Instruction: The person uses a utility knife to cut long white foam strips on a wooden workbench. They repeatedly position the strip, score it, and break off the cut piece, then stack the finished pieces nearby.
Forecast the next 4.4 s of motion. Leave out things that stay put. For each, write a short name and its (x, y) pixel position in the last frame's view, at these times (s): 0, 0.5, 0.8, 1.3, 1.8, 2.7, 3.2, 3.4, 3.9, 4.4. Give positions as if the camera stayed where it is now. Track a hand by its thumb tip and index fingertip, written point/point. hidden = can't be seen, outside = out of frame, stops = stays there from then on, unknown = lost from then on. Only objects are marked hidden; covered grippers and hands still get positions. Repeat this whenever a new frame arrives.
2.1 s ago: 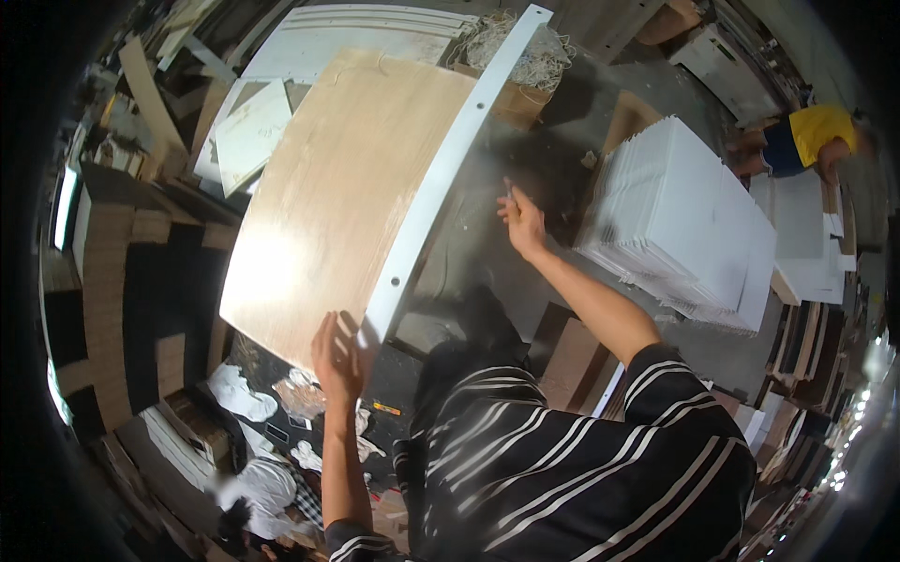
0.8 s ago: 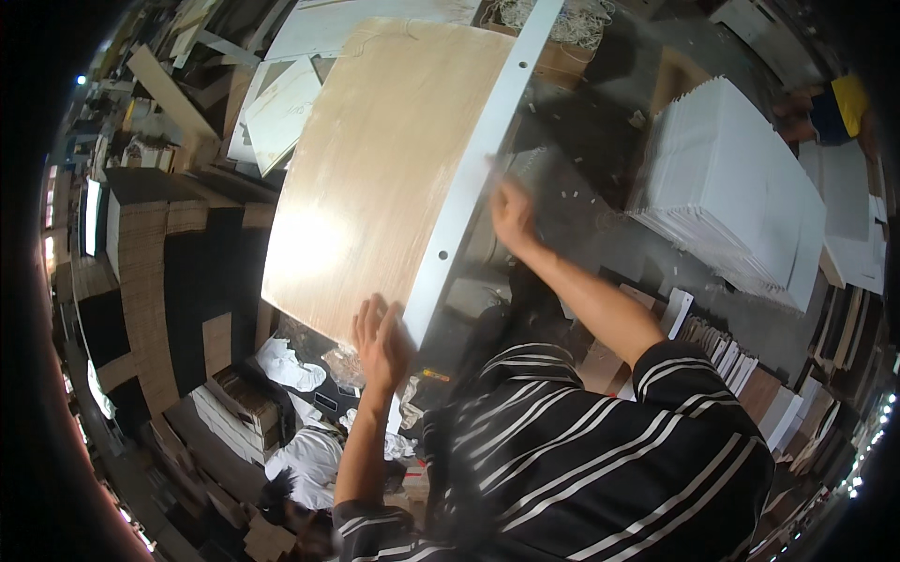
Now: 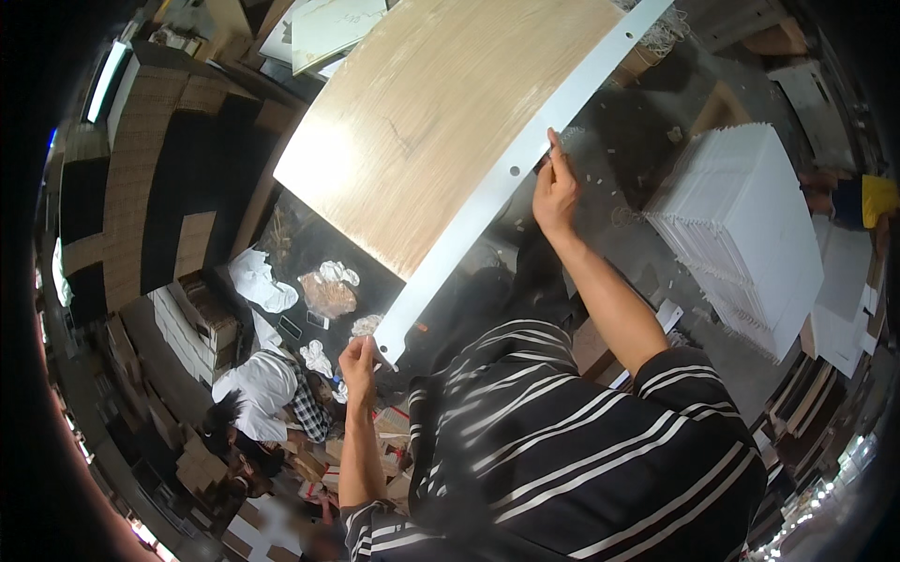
long white strip with holes: (527, 152) (547, 129) (548, 126) (540, 127) (544, 128) (489, 91) (474, 90) (473, 90) (475, 91) (468, 90)
yellow and black utility knife: hidden hidden hidden hidden (537, 239) (553, 298) (576, 262) (590, 240) (607, 292) (546, 259)
left hand: (365, 336)/(377, 340) (399, 296)/(409, 304) (404, 288)/(416, 298) (394, 283)/(406, 295) (380, 331)/(388, 348) (491, 281)/(496, 282) (472, 288)/(482, 287) (470, 287)/(480, 284) (479, 281)/(490, 281) (474, 288)/(486, 287)
right hand: (545, 166)/(547, 133) (540, 180)/(540, 151) (485, 244)/(473, 219) (485, 268)/(472, 242) (514, 165)/(528, 167) (539, 266)/(534, 261) (520, 252)/(487, 233) (522, 261)/(480, 258) (544, 292)/(500, 286) (543, 277)/(512, 252)

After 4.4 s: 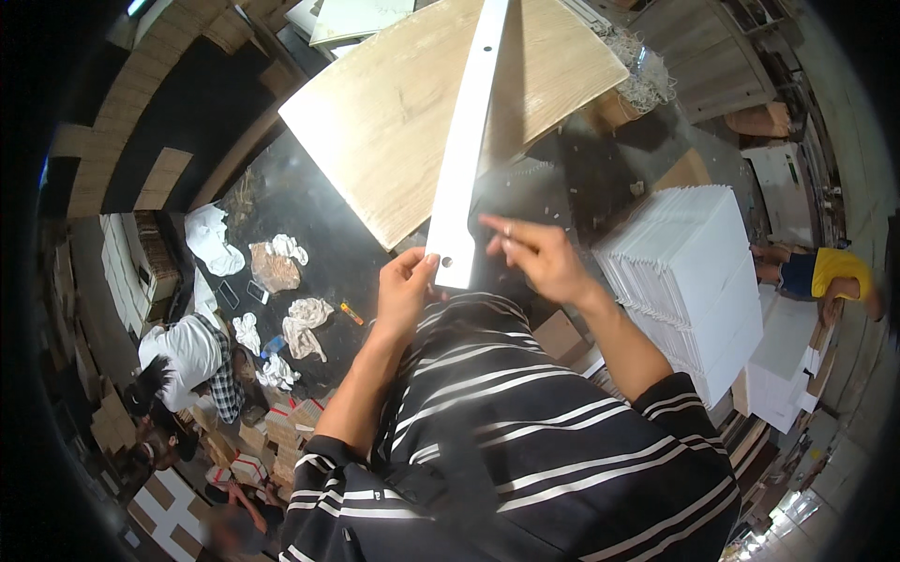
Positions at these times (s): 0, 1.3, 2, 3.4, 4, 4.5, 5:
long white strip with holes: (477, 81) (474, 80) (437, 96) (397, 98) (404, 119) (468, 137) (487, 137)
yellow and black utility knife: (510, 233) hidden (495, 287) (507, 285) (541, 278) (624, 270) (653, 254)
left hand: (435, 255)/(445, 259) (433, 253)/(446, 257) (374, 268)/(388, 247) (383, 151)/(381, 135) (408, 145)/(388, 114) (456, 155)/(449, 124) (462, 143)/(472, 111)
right hand: (504, 250)/(481, 222) (486, 277)/(457, 254) (488, 290)/(468, 268) (493, 271)/(484, 253) (534, 258)/(525, 247) (628, 242)/(622, 247) (666, 226)/(658, 233)

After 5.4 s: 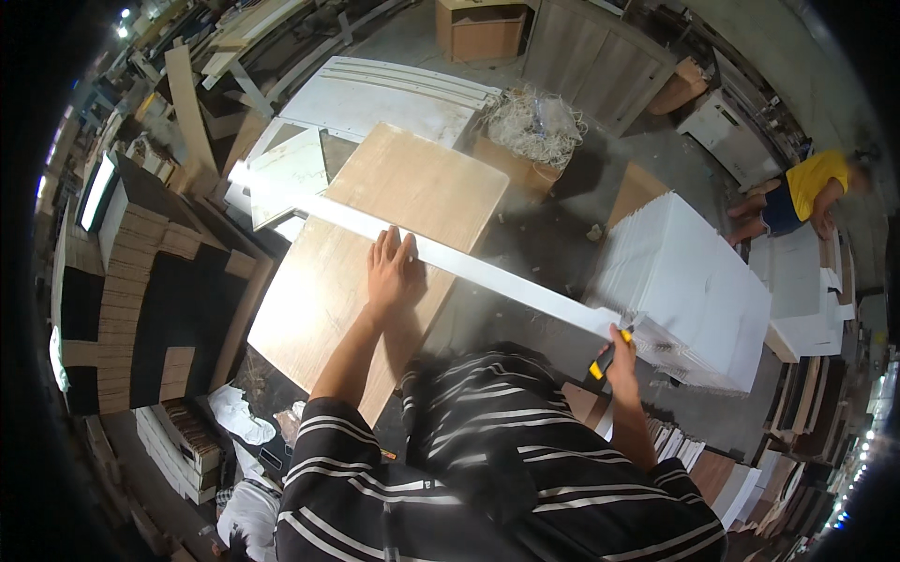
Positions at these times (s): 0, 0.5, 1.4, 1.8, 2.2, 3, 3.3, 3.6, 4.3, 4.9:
long white strip with holes: (415, 246) (370, 222) (377, 235) (376, 234) (373, 233) (375, 231) (375, 229) (377, 224) (378, 240) (382, 244)
yellow and black utility knife: (610, 351) (489, 355) (468, 369) (480, 376) (489, 380) (479, 359) (467, 343) (467, 344) (458, 344) (458, 340)
left hand: (415, 265)/(410, 236) (402, 246)/(377, 229) (382, 245)/(360, 233) (381, 245)/(360, 232) (382, 247)/(359, 234) (384, 250)/(361, 236) (385, 249)/(361, 234) (385, 245)/(365, 229) (431, 360)/(393, 317) (433, 361)/(397, 320)
right hand: (611, 324)/(612, 331) (470, 346)/(476, 361) (474, 377)/(473, 355) (482, 387)/(480, 366) (489, 392)/(492, 373) (484, 371)/(480, 351) (472, 353)/(467, 334) (472, 355)/(464, 336) (464, 354)/(457, 337) (465, 349)/(456, 331)

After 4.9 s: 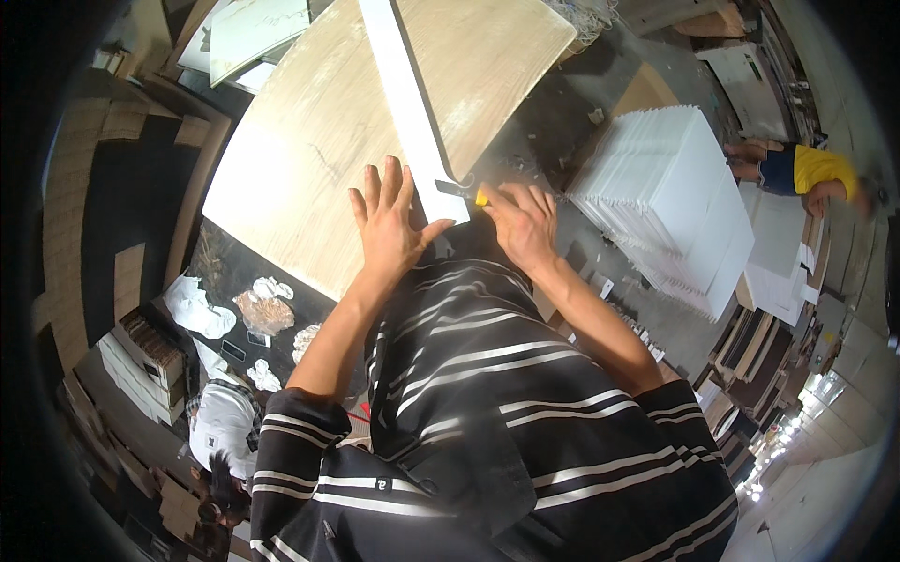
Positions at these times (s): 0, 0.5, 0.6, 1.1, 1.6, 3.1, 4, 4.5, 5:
long white strip with holes: (397, 73) (396, 68) (396, 66) (397, 74) (401, 80) (395, 60) (401, 78) (401, 99) (396, 111)
yellow and black utility knife: (485, 198) (463, 172) (465, 174) (478, 188) (471, 177) (449, 123) (423, 57) (434, 26) (454, 3)
left hand: (447, 223)/(405, 169) (444, 219)/(407, 169) (444, 218)/(408, 170) (437, 223)/(436, 208) (441, 228)/(441, 200) (447, 154)/(394, 127) (427, 201)/(386, 164) (401, 266)/(369, 224) (374, 346)/(347, 311)
right hand: (491, 210)/(485, 187) (469, 184)/(458, 163) (474, 184)/(462, 167) (486, 198)/(478, 179) (478, 189)/(471, 169) (454, 136)/(452, 115) (423, 68)/(427, 50) (433, 35)/(437, 25) (452, 10)/(458, 4)

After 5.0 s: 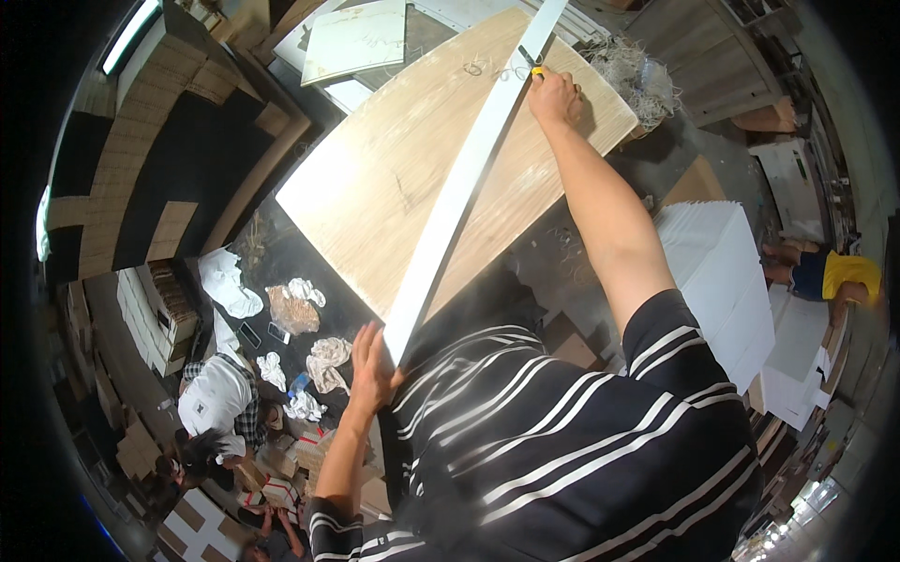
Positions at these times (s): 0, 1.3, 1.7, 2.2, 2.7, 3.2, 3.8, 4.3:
long white strip with holes: (470, 162) (465, 196) (484, 225) (511, 204) (544, 169) stops
yellow and black utility knife: (539, 73) (587, 169) (599, 265) (594, 246) (579, 175) (583, 165) (589, 163) (606, 153)
left hand: (395, 369)/(381, 329) (451, 235)/(447, 198) (486, 251)/(498, 222) (527, 202)/(554, 179) (554, 176)/(556, 152) (573, 163)/(578, 137) (571, 161)/(584, 140) (560, 163)/(583, 143)
right hand: (536, 79)/(542, 74) (581, 177)/(590, 165) (595, 269)/(604, 258) (590, 248)/(600, 236) (575, 185)/(585, 170) (579, 173)/(588, 162) (585, 172)/(595, 161) (605, 162)/(612, 148)

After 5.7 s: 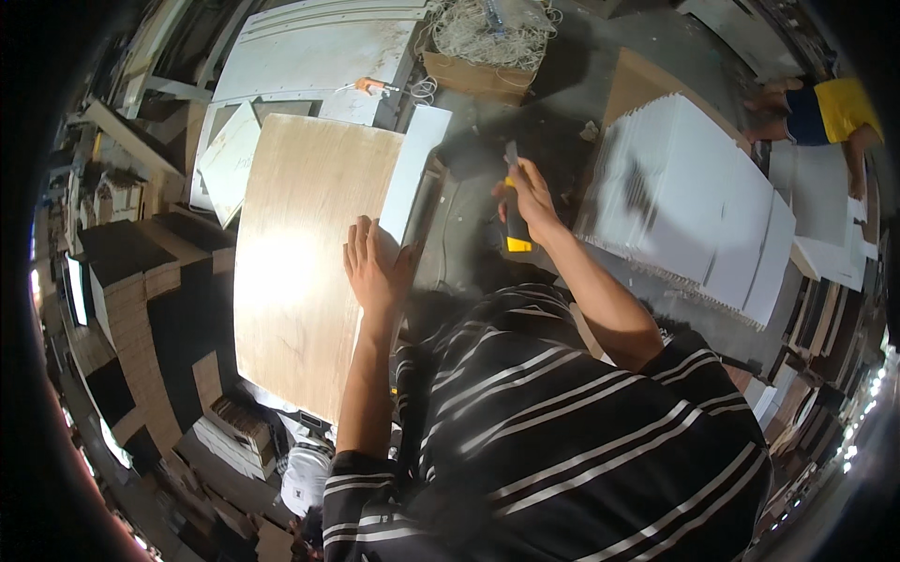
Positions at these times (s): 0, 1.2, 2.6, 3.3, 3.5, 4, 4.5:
long white strip with holes: (382, 253) (381, 262) (383, 264) (384, 263) (384, 262) (394, 232) (395, 226)
left hand: (403, 248)/(374, 219) (404, 250)/(376, 222) (407, 251)/(377, 221) (407, 248)/(376, 219) (408, 247)/(377, 220) (414, 231)/(387, 199) (414, 227)/(388, 195)
right hand: (506, 174)/(505, 165) (459, 119)/(444, 103) (459, 122)/(450, 106) (450, 139)/(439, 122) (453, 137)/(440, 123) (468, 126)/(458, 107) (465, 138)/(452, 122)

